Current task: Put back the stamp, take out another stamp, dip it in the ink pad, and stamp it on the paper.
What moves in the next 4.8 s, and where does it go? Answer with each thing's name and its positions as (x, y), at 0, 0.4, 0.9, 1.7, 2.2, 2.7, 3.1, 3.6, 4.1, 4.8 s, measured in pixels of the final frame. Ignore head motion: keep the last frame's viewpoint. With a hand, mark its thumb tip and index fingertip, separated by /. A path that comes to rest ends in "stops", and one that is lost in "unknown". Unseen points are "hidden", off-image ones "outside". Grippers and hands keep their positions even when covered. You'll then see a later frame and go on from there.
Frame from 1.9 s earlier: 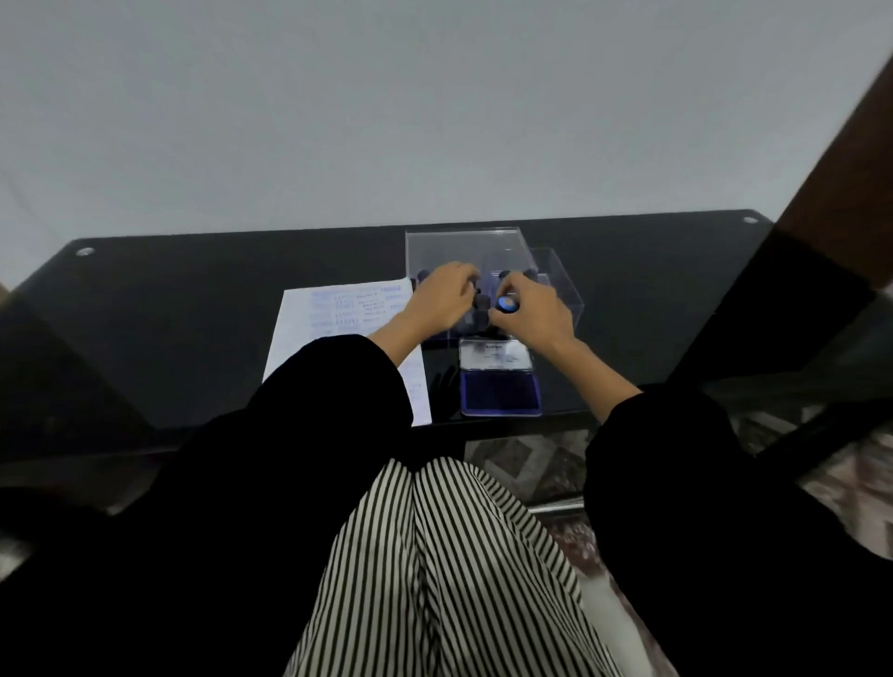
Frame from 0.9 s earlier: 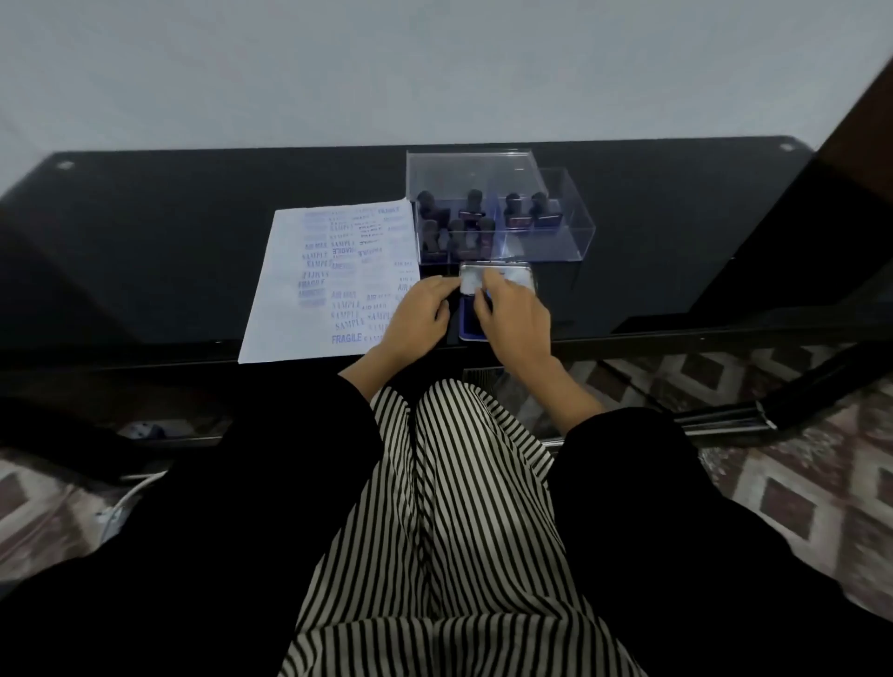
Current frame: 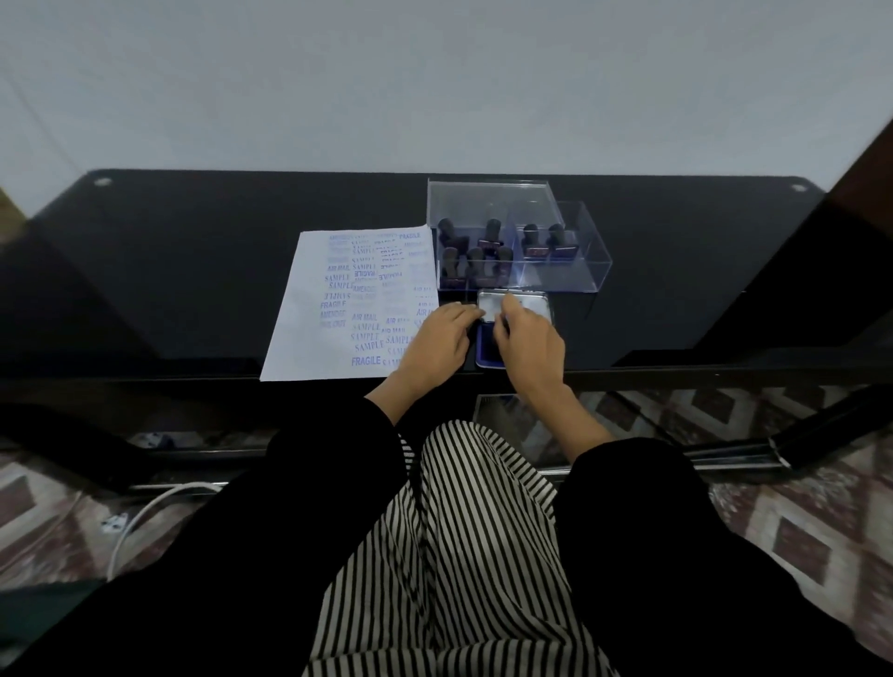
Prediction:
black rubber stamp with blue top: (504, 331) (504, 329) (506, 335) (507, 334) (507, 333) (506, 325) (508, 330) (505, 323) (506, 319) (340, 289)
left hand: (460, 330)/(479, 306) (460, 330)/(478, 306) (461, 331)/(478, 308) (460, 331)/(478, 308) (460, 330)/(479, 305) (460, 331)/(479, 306) (462, 330)/(479, 308) (460, 330)/(479, 305) (458, 314)/(469, 282) (276, 281)/(287, 258)
right hand: (503, 313)/(508, 317) (502, 313)/(508, 319) (505, 317)/(511, 329) (503, 317)/(510, 324) (506, 316)/(510, 323) (506, 309)/(513, 314) (509, 317)/(511, 325) (505, 310)/(511, 313) (504, 303)/(512, 310) (331, 262)/(349, 277)

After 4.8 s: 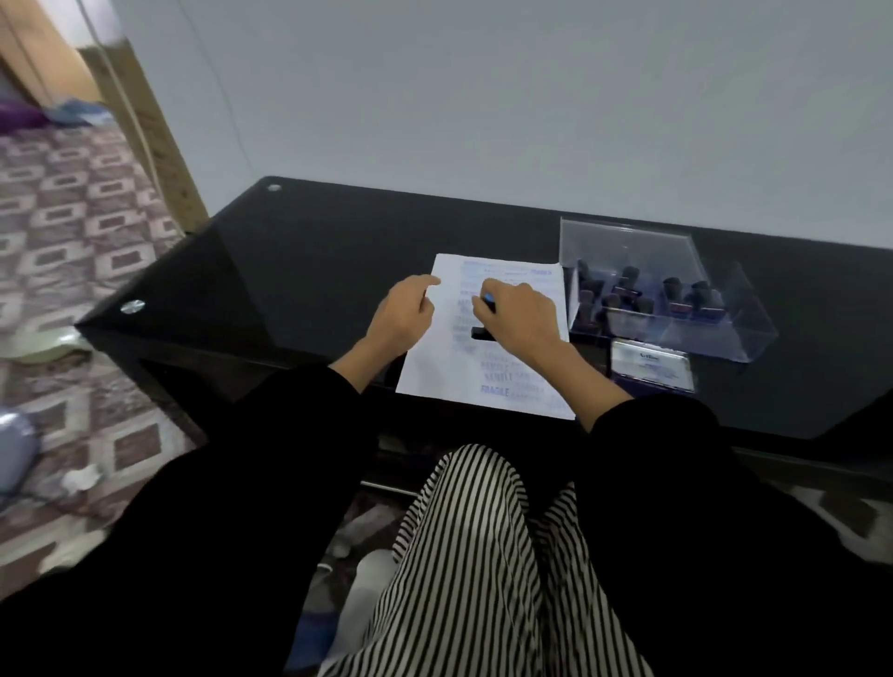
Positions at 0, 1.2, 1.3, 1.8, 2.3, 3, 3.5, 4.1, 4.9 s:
black rubber stamp with blue top: (486, 318) (461, 344) stops
left hand: (422, 300)/(433, 279) (436, 326)/(440, 304) stops
right hand: (482, 291)/(496, 308) (459, 326)/(474, 341) (457, 324)/(472, 339) stops

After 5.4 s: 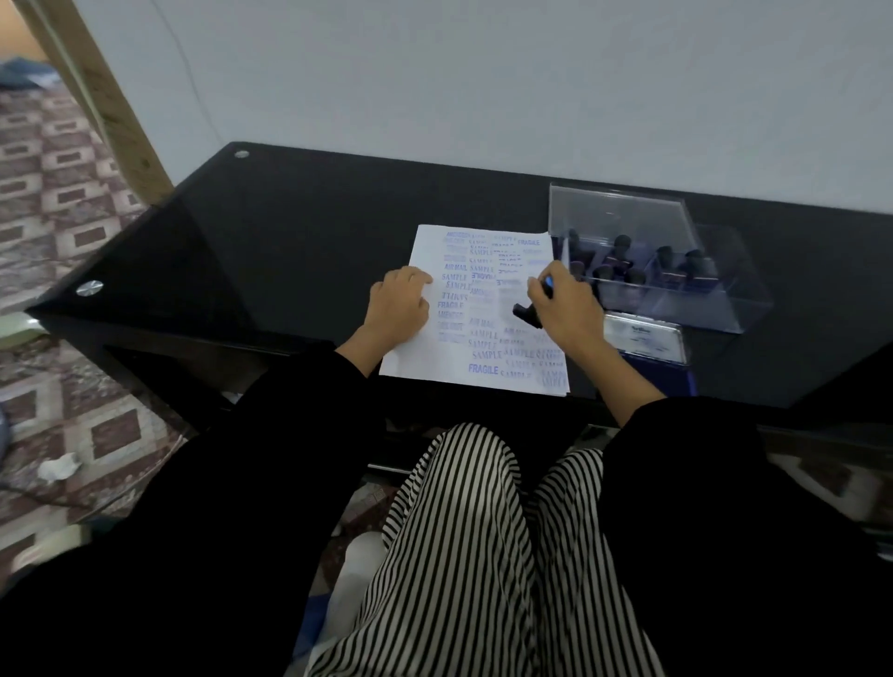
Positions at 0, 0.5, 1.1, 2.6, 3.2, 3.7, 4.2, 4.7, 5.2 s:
black rubber stamp with blue top: (539, 302) (614, 258) (618, 210) (611, 237) (597, 247) (600, 248) stops
black rubber stamp with blue top: (576, 247) (576, 247) (576, 247) (576, 247) (576, 247) (581, 241) (588, 222) (669, 210) (701, 330)
left hand: (416, 296)/(426, 276) (515, 269)/(531, 255) (569, 225)/(582, 215) (572, 231)/(578, 226) (572, 230)/(577, 226) (572, 229)/(576, 217) (575, 223)/(581, 205) (619, 201)/(626, 187) (621, 307)/(632, 293)
right hand: (534, 277)/(544, 289) (607, 235)/(625, 240) (612, 197)/(621, 192) (605, 217)/(621, 220) (588, 237)/(599, 228) (573, 230)/(587, 236) (578, 218)/(593, 233) (659, 210)/(664, 230) (675, 328)/(698, 331)

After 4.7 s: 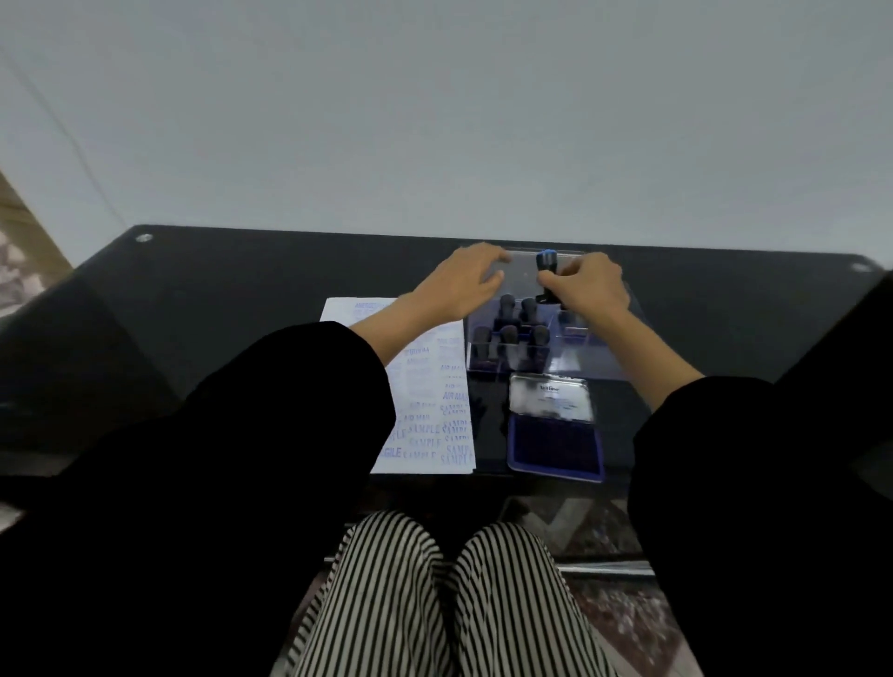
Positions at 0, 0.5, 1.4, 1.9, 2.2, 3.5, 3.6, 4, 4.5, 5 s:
black rubber stamp with blue top: (547, 276) (589, 401) (570, 434) (556, 437) (557, 444) (544, 426) (544, 426) (545, 438) (543, 429) (544, 436)
left hand: (500, 271)/(509, 255) (514, 376)/(526, 358) (542, 475)/(521, 389) stops
right hand: (540, 275)/(551, 292) (566, 393)/(588, 394) (552, 420)/(567, 420) (548, 409)/(558, 425) (553, 418)/(558, 425) (530, 411)/(538, 404) (531, 406)/(540, 401) (551, 413)/(551, 428) (551, 401)/(551, 403) (550, 409)/(551, 411)

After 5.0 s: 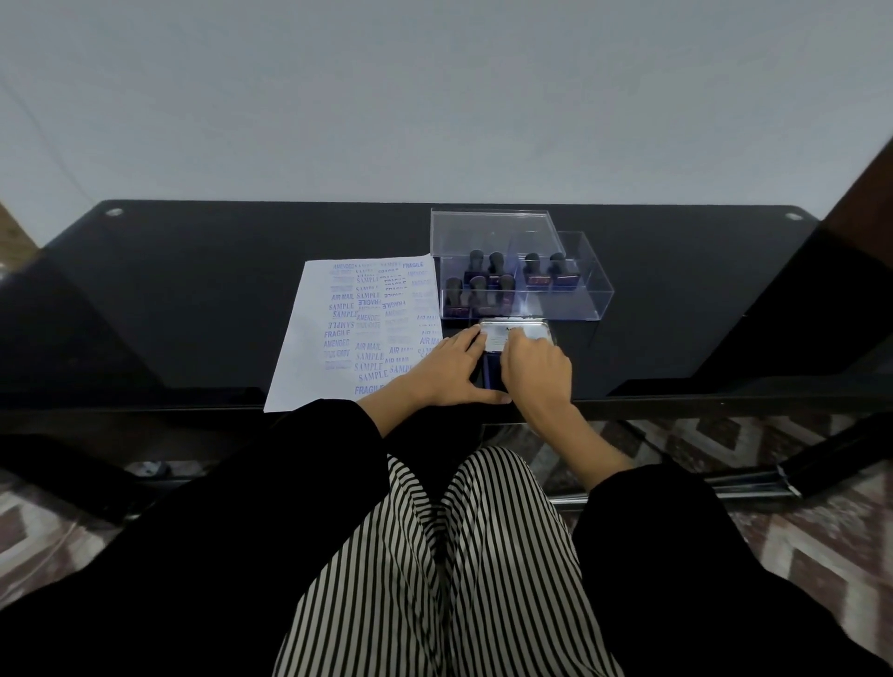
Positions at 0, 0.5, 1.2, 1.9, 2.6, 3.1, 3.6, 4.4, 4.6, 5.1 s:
black rubber stamp with blue top: (509, 362) (509, 353) (509, 361) (513, 344) (339, 343) (333, 353) (327, 358) stops
left hand: (510, 398)/(489, 324) (509, 397)/(483, 326) (510, 398)/(487, 324) (496, 371)/(470, 306) (306, 328)/(312, 308) (312, 340)/(313, 314) stops
right hand: (515, 343)/(517, 346) (516, 330)/(521, 334) (517, 343)/(518, 348) (506, 323)/(519, 332) (325, 332)/(343, 338) (320, 346)/(335, 349) (316, 345)/(328, 349) stops

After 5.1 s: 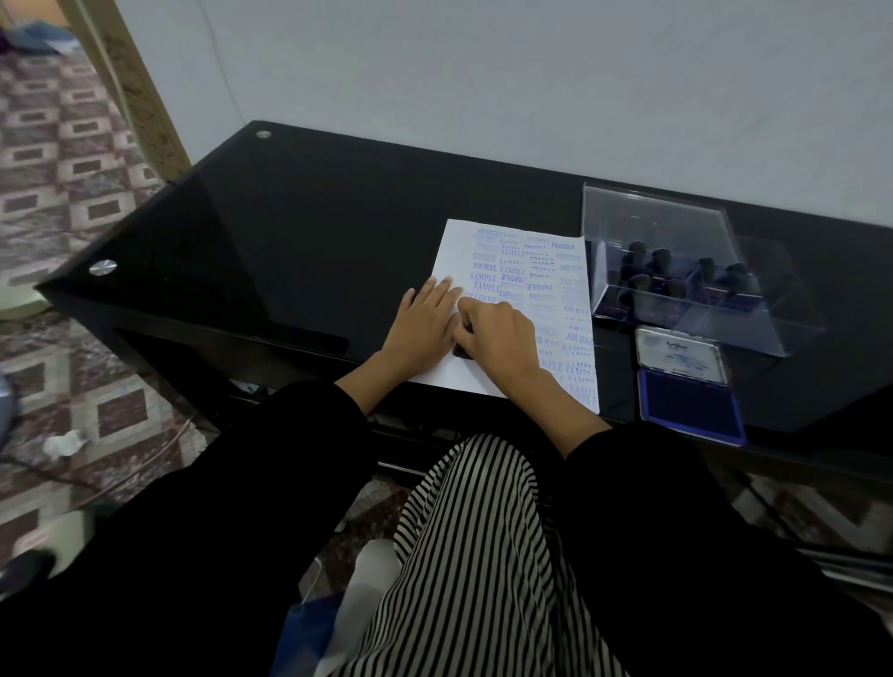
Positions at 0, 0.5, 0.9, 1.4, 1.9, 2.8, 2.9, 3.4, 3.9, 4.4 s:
black rubber stamp with blue top: (467, 335) (466, 336) (468, 334) (467, 335) (465, 336) (656, 287) (668, 262) (650, 216) (619, 241) (616, 245)
left hand: (452, 312)/(455, 282) (452, 312)/(455, 283) (452, 311)/(456, 283) (452, 311)/(455, 283) (453, 312)/(456, 282) (546, 285)/(558, 271) (571, 278)/(581, 258) (619, 249)/(621, 225) (611, 253)/(608, 225) (610, 254)/(605, 230)
right hand: (464, 312)/(473, 326) (464, 318)/(467, 324) (463, 313)/(472, 324) (466, 313)/(472, 321) (464, 313)/(464, 324) (634, 270)/(653, 272) (650, 246)/(672, 247) (638, 210)/(655, 199) (602, 228)/(616, 234) (609, 230)/(621, 223)

